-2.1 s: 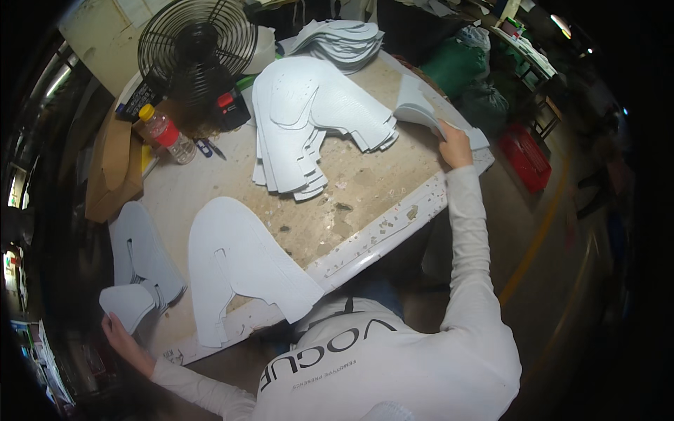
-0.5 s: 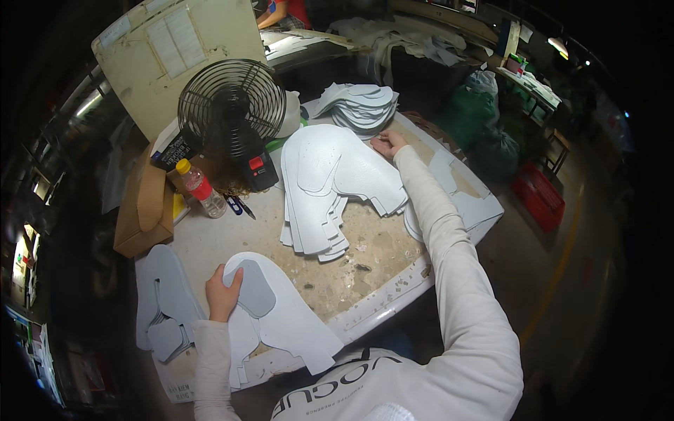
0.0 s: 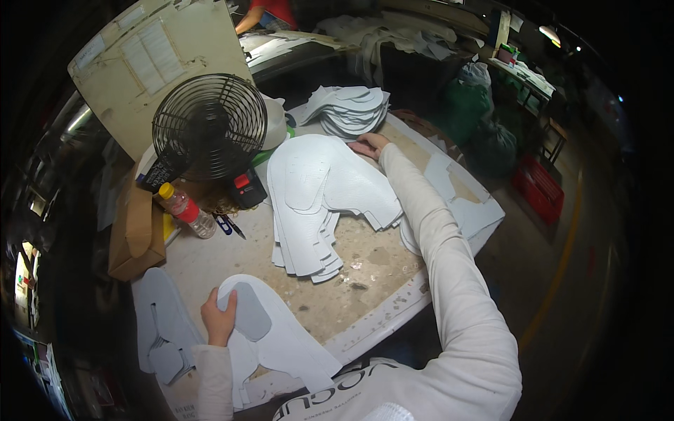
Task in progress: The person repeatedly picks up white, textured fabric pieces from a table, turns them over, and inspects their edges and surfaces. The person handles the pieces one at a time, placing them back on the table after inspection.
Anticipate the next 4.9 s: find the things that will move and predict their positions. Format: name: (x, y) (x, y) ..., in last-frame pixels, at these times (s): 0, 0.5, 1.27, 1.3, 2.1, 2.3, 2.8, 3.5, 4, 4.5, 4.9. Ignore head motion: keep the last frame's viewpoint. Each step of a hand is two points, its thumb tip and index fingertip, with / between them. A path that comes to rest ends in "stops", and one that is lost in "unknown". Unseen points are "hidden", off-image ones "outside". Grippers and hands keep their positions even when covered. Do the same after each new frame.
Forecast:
small grey-backed tongue pieces: (249, 310) (248, 310) (247, 311) (246, 311) (425, 157) (406, 53) (328, 59) (340, 111) (340, 111) (340, 111) hidden
bundle of white U-shaped shoe uppers: (274, 339) (272, 341) (270, 341) (269, 341) (434, 234) (432, 119) (309, 71) (321, 118) stops
thick stack of curved white pieces: (348, 109) (354, 114) (416, 152) stops
small grey-backed tongue pieces: (306, 180) (306, 180) (306, 180) (306, 180) (306, 180) (306, 180) (306, 180) (306, 180) (305, 181) (305, 204) (249, 303)
white textured U-shaped shoe upper: hidden hidden hidden hidden hidden hidden hidden hidden (322, 193) (323, 220) (272, 313)
left hand: (234, 292)/(226, 291) (232, 291)/(226, 292) (233, 311)/(226, 286) (233, 313)/(227, 287) (239, 244)/(238, 241) (245, 246)/(244, 243) (248, 254)/(249, 250) (245, 247)/(245, 244) (283, 228)/(277, 221) (291, 239)/(287, 210) (235, 339)/(223, 307)
right hand: (358, 138)/(355, 138) (376, 142)/(372, 140) (431, 204)/(424, 206) (419, 212)/(410, 211) (460, 101)/(424, 88) (436, 25)/(416, 21) (340, 65)/(341, 55) (337, 89)/(334, 82) (352, 186)/(360, 166) (355, 197)/(336, 172) (314, 281)/(296, 257)

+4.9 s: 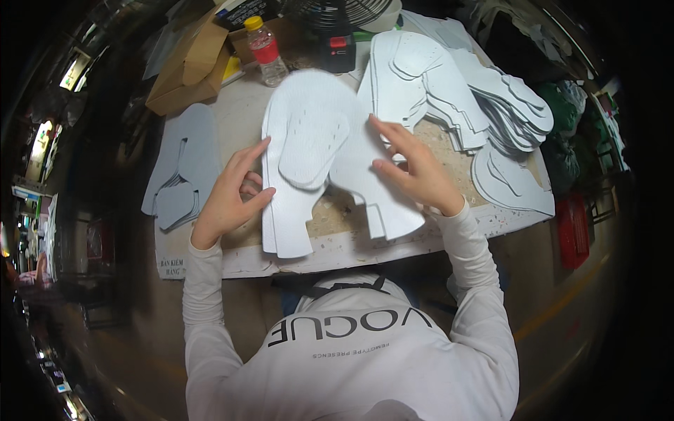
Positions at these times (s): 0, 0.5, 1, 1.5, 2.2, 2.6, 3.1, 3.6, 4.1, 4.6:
small grey-backed tongue pieces: (313, 147) (303, 170) (235, 135) (302, 152) (172, 187) (176, 202) stops
white textured U-shaped shoe upper: (339, 163) (322, 192) (302, 188) (302, 188) (302, 188) (302, 188) (304, 187) (302, 197) (289, 198) (251, 231)
white textured U-shaped shoe upper: (341, 168) (326, 196) (300, 192) (300, 192) (300, 192) (300, 192) (300, 192) (332, 163) (295, 80) (248, 164)
left hand: (269, 190)/(270, 150) (292, 208)/(290, 184) (217, 123)/(223, 115) (272, 138)/(285, 128) (163, 174)/(157, 166) (164, 197)/(152, 196) (266, 134)/(262, 123) (274, 157)/(280, 144) (272, 155)/(277, 140) (261, 141)/(263, 137)
right hand: (383, 159)/(375, 127) (351, 169)/(339, 152) (319, 199)/(297, 188) (315, 130)/(308, 121) (332, 124)/(321, 118) (335, 126)/(323, 116) (330, 140)/(322, 126) (310, 131)/(312, 104) (333, 53)/(325, 42) (383, 64)/(373, 46)

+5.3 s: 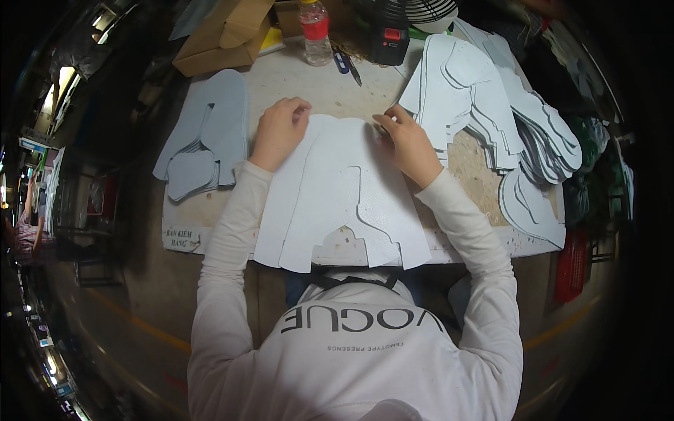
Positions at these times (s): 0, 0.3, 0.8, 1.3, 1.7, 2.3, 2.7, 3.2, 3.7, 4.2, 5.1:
white textured U-shaped shoe upper: (353, 187) (357, 187) (366, 180) (364, 182) (363, 181) (345, 185) (346, 189) (351, 190) (358, 195) (350, 191) (352, 191)
left hand: (311, 118)/(308, 109) (349, 139)/(341, 122) (337, 110)/(354, 129) (333, 115)/(351, 136) (335, 114)/(349, 134) (342, 103)/(333, 114) (339, 101)/(328, 114) (340, 101)/(330, 115) (341, 101)/(331, 114) (350, 124)/(357, 117) (324, 213)/(321, 208)
right hand: (381, 137)/(375, 119) (373, 119)/(371, 111) (377, 113)/(356, 124) (378, 116)/(359, 145) (375, 116)/(358, 142) (331, 124)/(338, 125) (346, 160)/(351, 150) (377, 224)/(374, 217) (413, 290)/(411, 297) (354, 98)/(356, 97) (341, 108)/(346, 118)

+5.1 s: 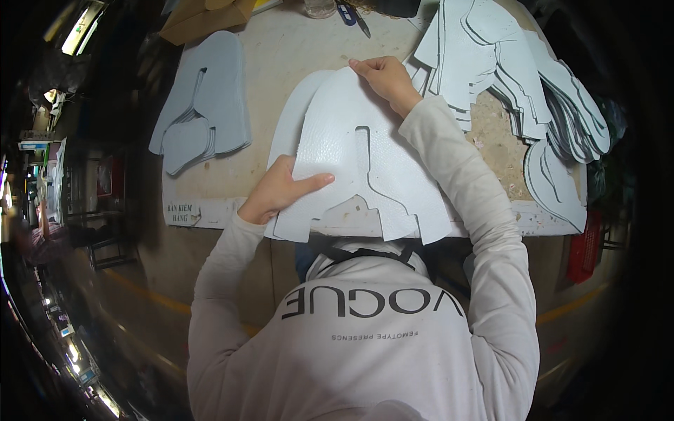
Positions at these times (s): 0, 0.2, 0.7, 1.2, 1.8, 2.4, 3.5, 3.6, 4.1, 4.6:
white textured U-shaped shoe upper: (289, 132) (289, 132) (289, 132) (289, 132) (289, 132) (289, 132) (382, 167) (379, 163) (373, 163) (372, 161)
white textured U-shaped shoe upper: (363, 153) (361, 154) (361, 154) (362, 154) (362, 156) (362, 157) (347, 90) stops
left hand: (332, 178)/(329, 172) (323, 206)/(324, 201) (290, 265)/(298, 267) (338, 79)/(351, 91) (313, 77)/(335, 100) (313, 70)/(303, 79) (375, 80)/(373, 98) (374, 82)/(375, 99) (342, 76)/(370, 93) (336, 77)/(366, 95)
right hand: (349, 62)/(355, 73) (350, 63)/(355, 72) (347, 66)/(354, 72) (378, 80)/(366, 85) (390, 77)/(368, 108) (384, 96)/(394, 99) (402, 67)/(386, 78) (401, 63)/(381, 83) (395, 78)/(370, 91) (399, 79)/(373, 105)

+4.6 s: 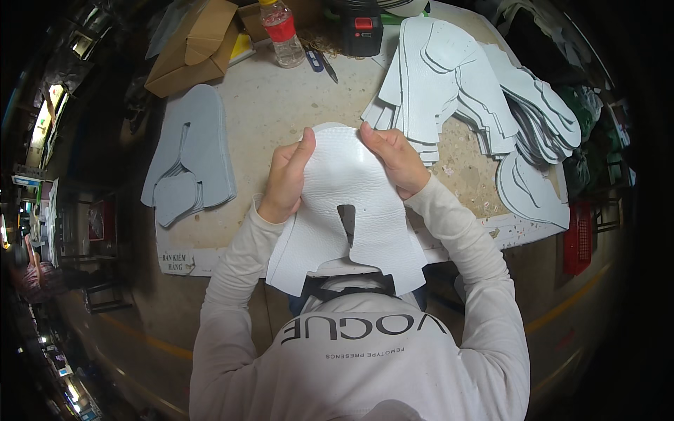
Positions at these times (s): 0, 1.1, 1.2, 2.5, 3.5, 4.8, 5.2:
white textured U-shaped shoe upper: (345, 205) (349, 213) (349, 211) (334, 203) (355, 217) (341, 202) (344, 206)
left hand: (305, 130)/(335, 143) (319, 141)/(335, 167) (318, 139)/(334, 165) (295, 102)/(290, 120) (308, 101)/(312, 116) (333, 183)/(330, 174) (323, 245)/(324, 244)
right hand: (362, 126)/(342, 152) (350, 131)/(334, 161) (350, 129)/(335, 158) (331, 198)/(338, 173) (431, 324)/(433, 318) (323, 112)/(337, 122) (324, 110)/(336, 118)

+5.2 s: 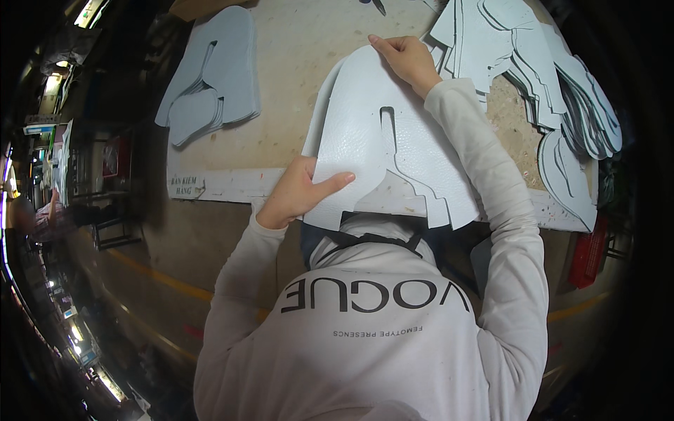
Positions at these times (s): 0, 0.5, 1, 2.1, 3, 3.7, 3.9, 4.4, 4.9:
white textured U-shaped shoe upper: (379, 139) (376, 139) (386, 144) (395, 122) (357, 118) (329, 120) (327, 122) (207, 47) (218, 61)
white textured U-shaped shoe upper: (318, 121) (318, 121) (318, 121) (395, 122) (324, 93) (327, 123) (325, 125) (210, 48) (219, 63)
left hand: (352, 176)/(352, 177) (329, 238)/(338, 231) (300, 136)/(291, 111) (309, 97)/(307, 77) (294, 145)/(281, 141) (263, 158)/(257, 137) (267, 155)/(263, 133) (143, 121)/(143, 94) (166, 96)/(164, 86)
right hand: (368, 40)/(378, 52) (367, 41)/(377, 50) (442, 124)/(427, 87) (404, 121)/(386, 106) (422, 144)/(415, 109) (402, 143)/(404, 100) (390, 143)/(382, 105) (283, 46)/(255, 4) (251, 72)/(248, 55)

